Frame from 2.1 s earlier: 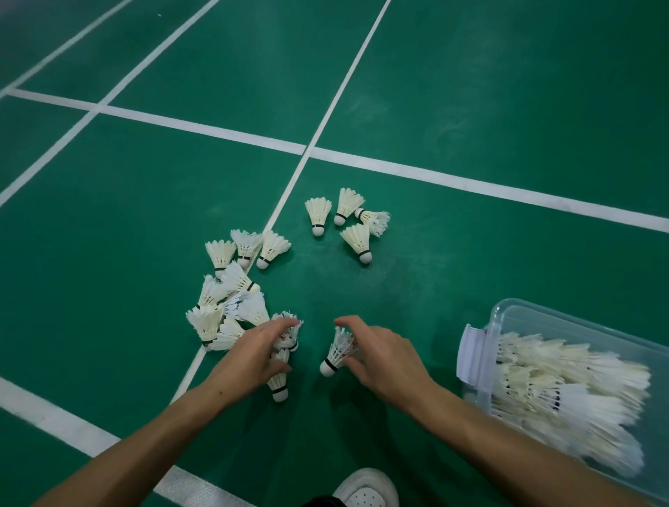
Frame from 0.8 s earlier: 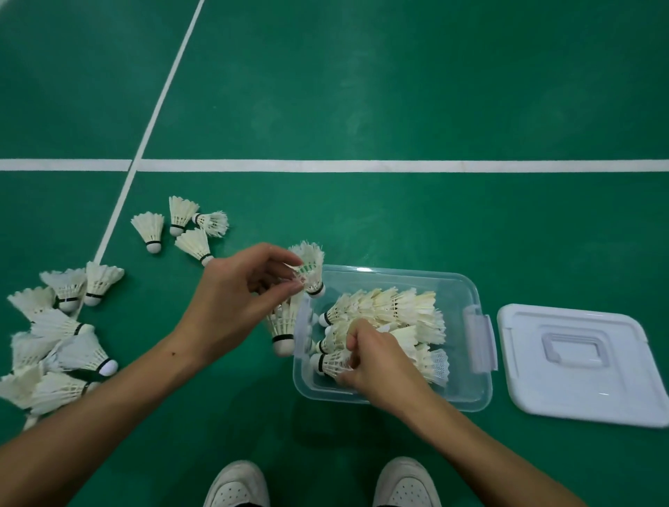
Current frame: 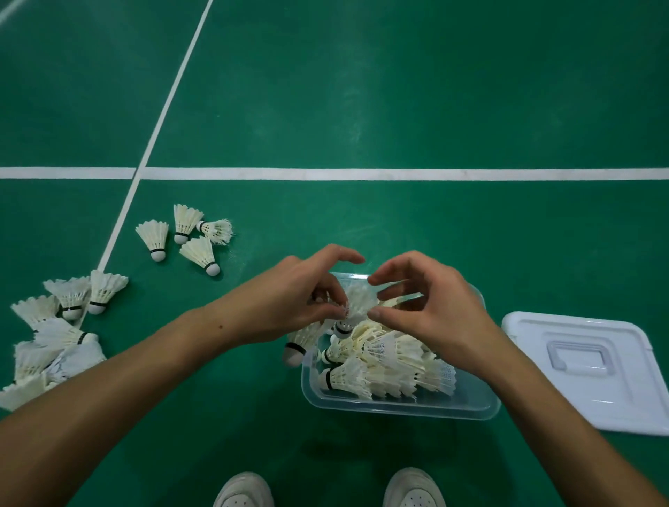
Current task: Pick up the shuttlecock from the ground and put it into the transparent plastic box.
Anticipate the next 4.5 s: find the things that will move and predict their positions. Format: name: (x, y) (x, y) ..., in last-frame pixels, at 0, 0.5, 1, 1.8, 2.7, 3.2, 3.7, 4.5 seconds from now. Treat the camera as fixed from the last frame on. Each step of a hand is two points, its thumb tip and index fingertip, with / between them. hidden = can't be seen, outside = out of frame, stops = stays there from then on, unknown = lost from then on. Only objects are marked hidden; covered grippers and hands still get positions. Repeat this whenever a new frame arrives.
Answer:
frayed white shuttlecock: (354, 306) (357, 334) (389, 375) (386, 377) hidden hidden hidden hidden
cream feather shuttlecock: (304, 341) (318, 344) (304, 337) (345, 366) (415, 374) (391, 379) (394, 381) hidden
left hand: (349, 314)/(365, 258) (360, 313)/(381, 264) (327, 300)/(335, 261) (370, 331)/(382, 284) (365, 389)/(356, 348) (375, 383)/(372, 352) (374, 354)/(364, 315) (181, 259)/(163, 237)
right hand: (369, 315)/(378, 282) (371, 331)/(366, 304) (394, 385)/(398, 362) (399, 370)/(406, 345) (427, 387)/(438, 374) (393, 397)/(410, 383) (406, 359)/(424, 349) (218, 260)/(226, 236)

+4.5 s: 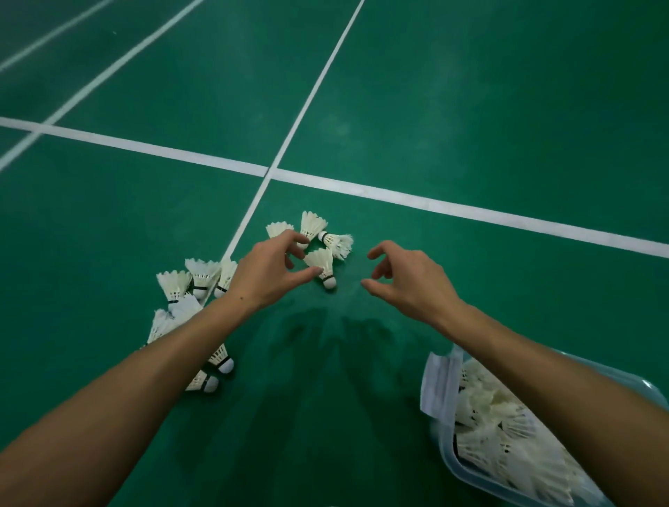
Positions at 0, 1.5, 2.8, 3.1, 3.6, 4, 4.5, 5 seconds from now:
ragged white shuttlecock: (337, 244) (400, 263) (557, 475) (552, 472) hidden hidden hidden hidden
cream feather shuttlecock: (310, 228) (335, 241) (565, 388) (578, 400) (656, 404) outside (666, 502) (593, 493)
cream feather shuttlecock: (322, 267) (338, 280) (544, 463) (556, 477) (618, 479) (657, 493) (581, 471) (580, 480)
left hand: (322, 272)/(307, 246) (341, 256)/(333, 262) (556, 429)/(541, 418) (571, 444)/(552, 431) (647, 442)/(622, 428) outside (608, 446)/(597, 423) (611, 461)/(599, 435)
right hand: (361, 283)/(371, 259) (419, 249)/(416, 252) (580, 468)/(571, 452) (588, 473)/(574, 442) (636, 456)/(647, 416) (659, 448)/(667, 440) outside outside

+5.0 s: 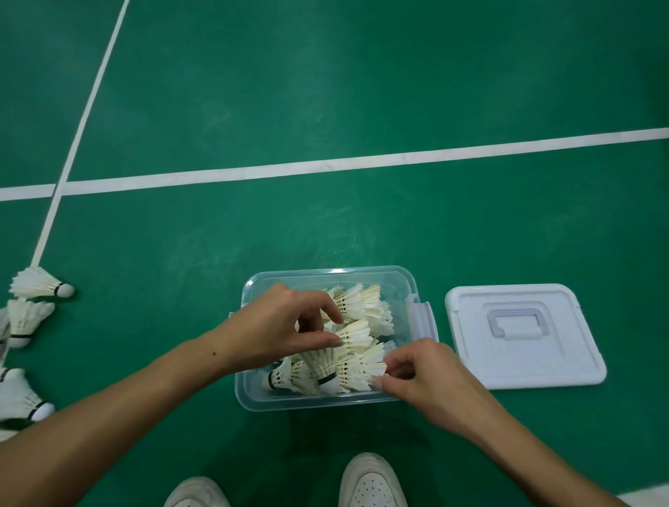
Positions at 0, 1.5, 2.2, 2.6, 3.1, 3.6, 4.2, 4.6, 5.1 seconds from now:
cream feather shuttlecock: (323, 366) (397, 310) (361, 331) (359, 333) hidden hidden hidden hidden hidden
white feather shuttlecock: (41, 284) (41, 284) (41, 284) (41, 284) (41, 284) (41, 284) (41, 284) (40, 286) (125, 275)
cream feather shuttlecock: (27, 320) (27, 320) (27, 320) (27, 320) (27, 320) (27, 320) (27, 320) (27, 320) (64, 341)
white feather shuttlecock: outside outside outside outside outside outside outside (9, 327) (32, 330)
left hand: (342, 341)/(341, 324) (368, 336)/(376, 319) (358, 353)/(357, 321) (357, 351)/(356, 319) (260, 302)/(251, 267) outside outside (20, 333)/(27, 307) (50, 352)/(78, 313)
right hand: (370, 381)/(386, 384) (397, 320)/(406, 317) (368, 333)/(370, 329) (364, 337)/(372, 318) (312, 290)/(316, 261) (77, 325)/(81, 290) (21, 315)/(13, 291) (35, 285)/(0, 271) (119, 273)/(118, 267)

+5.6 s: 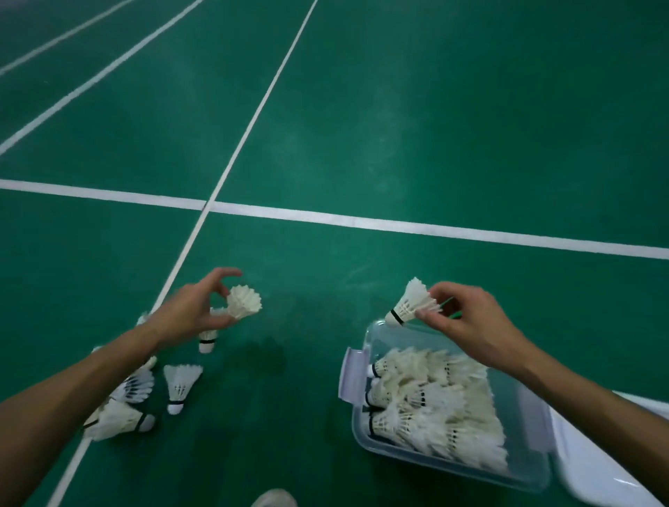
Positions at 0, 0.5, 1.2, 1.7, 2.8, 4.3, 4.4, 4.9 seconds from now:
white feather shuttlecock: (412, 302) (516, 356) (524, 372) (499, 366) hidden hidden hidden hidden
cream feather shuttlecock: (243, 302) (441, 349) (486, 377) (480, 381) (498, 365) (512, 399) (512, 399) hidden
white feather shuttlecock: (210, 330) (388, 370) (417, 370) (411, 377) (427, 384) (442, 388) (453, 389) (474, 395)
left hand: (233, 322)/(241, 278) (428, 366)/(445, 336) (480, 400)/(497, 370) (470, 402)/(488, 365) (492, 392)/(492, 363) (503, 396)/(501, 354) (516, 408)/(520, 342) (523, 419)/(545, 338)
right hand: (416, 315)/(423, 311) (532, 373)/(534, 375) (540, 384)/(542, 389) (508, 376)/(515, 387) (519, 381)/(514, 370) (526, 401)/(529, 379) (528, 404)/(527, 369) (501, 405)/(500, 383)

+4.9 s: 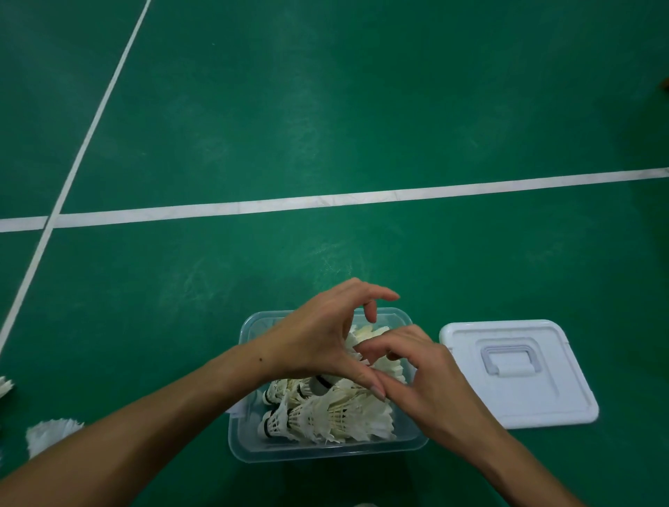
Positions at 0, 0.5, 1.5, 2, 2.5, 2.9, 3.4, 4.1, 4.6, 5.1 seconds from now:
white feather shuttlecock: (332, 376) (428, 389) (381, 413) (381, 415) hidden hidden hidden hidden hidden hidden
bright white shuttlecock: (51, 437) (51, 437) (51, 437) (51, 437) (51, 437) (51, 437) (36, 451) (46, 452) (144, 379) (294, 345)
bluish white shuttlecock: hidden hidden hidden outside outside outside outside outside (90, 392) (185, 359)
cream feather shuttlecock: hidden hidden hidden outside outside outside outside (1, 497) (85, 437) (176, 404)
left hand: (381, 387)/(396, 298) (371, 450)/(374, 384) (369, 436)/(363, 403) (364, 420)/(353, 370) (162, 410)/(150, 361) outside outside outside (68, 383)/(68, 372) (169, 349)/(171, 337)
right hand: (363, 377)/(358, 356) (449, 416)/(450, 389) (382, 429)/(389, 377) (390, 417)/(398, 370) (272, 397)/(282, 345) (71, 419)/(91, 366) outside/(2, 428) (29, 462)/(14, 425) (135, 398)/(133, 349) (287, 353)/(299, 308)

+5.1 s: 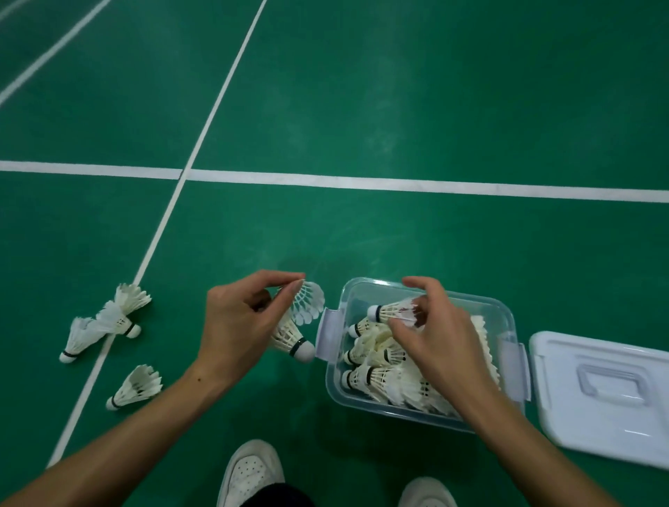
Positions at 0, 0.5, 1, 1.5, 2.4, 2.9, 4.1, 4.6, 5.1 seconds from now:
bright white shuttlecock: (395, 313) (368, 310) (370, 308) hidden hidden hidden hidden hidden hidden
bluish white shuttlecock: (304, 302) (329, 306) (343, 305) (372, 303) (375, 313) hidden hidden hidden hidden
cream feather shuttlecock: (292, 339) (311, 338) (323, 339) (357, 341) (329, 327) (363, 326) (387, 315) hidden hidden
left hand: (297, 289)/(299, 280) (320, 291)/(323, 281) (341, 287)/(344, 281) (378, 283)/(382, 279) (348, 274)/(343, 269) (384, 257)/(389, 243) (385, 326)/(373, 308) (362, 305)/(350, 276) (163, 328)/(144, 301)
right hand: (390, 318)/(406, 279) (361, 312)/(379, 290) (381, 317)/(401, 296) (385, 296)/(398, 284) (388, 306)/(406, 306) (386, 311)/(388, 280) (396, 328)/(400, 327) (391, 312)/(402, 295) (225, 310)/(233, 291)

